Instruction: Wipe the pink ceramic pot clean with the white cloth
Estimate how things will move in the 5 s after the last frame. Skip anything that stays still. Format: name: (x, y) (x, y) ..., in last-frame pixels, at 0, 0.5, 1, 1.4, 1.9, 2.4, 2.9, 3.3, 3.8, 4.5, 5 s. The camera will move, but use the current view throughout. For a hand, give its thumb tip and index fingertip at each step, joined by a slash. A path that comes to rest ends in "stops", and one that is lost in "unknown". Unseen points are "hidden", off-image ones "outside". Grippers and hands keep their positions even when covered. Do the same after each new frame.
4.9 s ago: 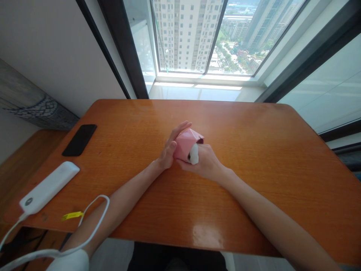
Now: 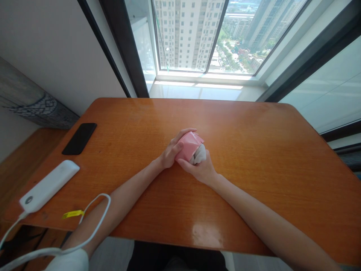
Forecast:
pink ceramic pot: (189, 148) (189, 151) (188, 158) (190, 161) (191, 155) (191, 162) (191, 158) (191, 161) (192, 158) (190, 160) (191, 161)
white cloth: (199, 154) (202, 160) (204, 166) stops
left hand: (182, 144)/(196, 132) (188, 174)/(192, 139) (182, 181)/(186, 140) (187, 181)/(191, 143) (198, 173)/(184, 140) (186, 182)/(194, 156) (196, 178)/(184, 139) (184, 178)/(193, 160) (194, 183)/(190, 142) (196, 178)/(188, 143) (187, 177)/(196, 160)
right hand: (176, 159)/(186, 156) (195, 141)/(187, 144) (195, 141)/(187, 151) (197, 134)/(192, 152) (200, 133)/(192, 148) (196, 134)/(186, 150) (201, 133)/(197, 152) (200, 132)/(191, 150) (203, 132)/(196, 151) (202, 132)/(194, 152) (201, 131)/(191, 153)

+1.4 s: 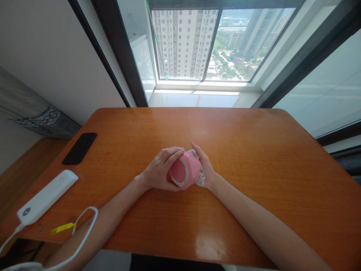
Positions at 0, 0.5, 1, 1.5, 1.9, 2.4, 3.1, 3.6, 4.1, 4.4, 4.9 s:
left hand: (183, 189)/(185, 152) (194, 181)/(179, 148) (182, 190)/(188, 164) (192, 186)/(179, 147) (181, 186)/(188, 168) (190, 191)/(184, 150) (192, 186)/(182, 151) (183, 186)/(190, 168) (188, 192)/(186, 154) (181, 181)/(189, 165) (186, 190)/(184, 151)

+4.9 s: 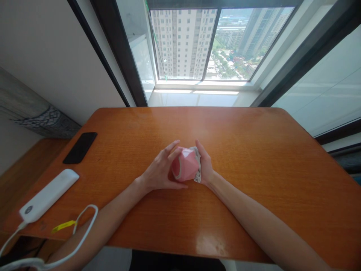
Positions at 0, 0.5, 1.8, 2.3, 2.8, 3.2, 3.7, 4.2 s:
left hand: (186, 188)/(183, 149) (187, 184)/(180, 147) (181, 184)/(187, 168) (181, 184)/(187, 165) (182, 186)/(185, 160) (183, 188)/(182, 155) (184, 187)/(182, 152) (184, 182)/(179, 151)
right hand: (195, 140)/(186, 157) (193, 140)/(182, 157) (191, 139)/(182, 159) (191, 140)/(181, 158) (192, 141)/(179, 159) (190, 143)/(177, 160) stops

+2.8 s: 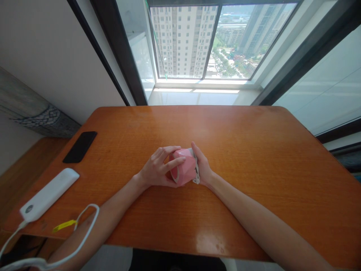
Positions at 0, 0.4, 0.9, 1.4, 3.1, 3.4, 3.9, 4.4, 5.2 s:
pink ceramic pot: (182, 167) (182, 166) (182, 166) (181, 164) (174, 164) (173, 164) (168, 169) (164, 166) (167, 160)
white cloth: (196, 169) (195, 170) (195, 170) (195, 169) (188, 173) (180, 176) (184, 177) (183, 174) (184, 166)
left hand: (183, 185)/(185, 159) (183, 187)/(182, 154) (184, 186)/(182, 151) (185, 181)/(179, 150) (172, 185)/(172, 145) (168, 171)/(179, 145) (162, 201)/(171, 153) (160, 183)/(166, 151) (161, 144)/(177, 146)
right hand: (192, 140)/(180, 159) (191, 142)/(177, 159) (189, 144)/(179, 158) (190, 143)/(176, 158) (181, 152)/(172, 164) (164, 183)/(172, 184) (178, 148)/(170, 157) (179, 161)/(174, 162) (191, 169)/(185, 171)

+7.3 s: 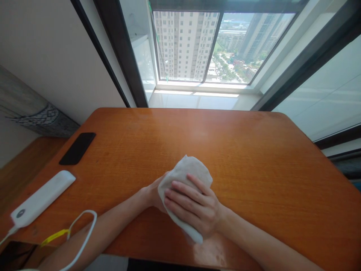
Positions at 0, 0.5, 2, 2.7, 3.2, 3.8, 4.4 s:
pink ceramic pot: (181, 193) (182, 194) hidden hidden hidden (187, 187) (184, 189)
white cloth: (185, 190) (188, 172) (186, 181) (186, 177) (186, 179) (203, 158) (192, 173)
left hand: (181, 196)/(188, 182) (183, 205)/(188, 178) (185, 198)/(189, 180) (186, 205)/(193, 180) (186, 198)/(190, 175) (190, 207)/(193, 164) (184, 204)/(186, 165)
right hand: (184, 218)/(166, 201) (190, 198)/(177, 176) (187, 212)/(168, 193) (185, 205)/(173, 182) (184, 213)/(169, 189) (215, 155)/(202, 158) (197, 199)/(186, 164)

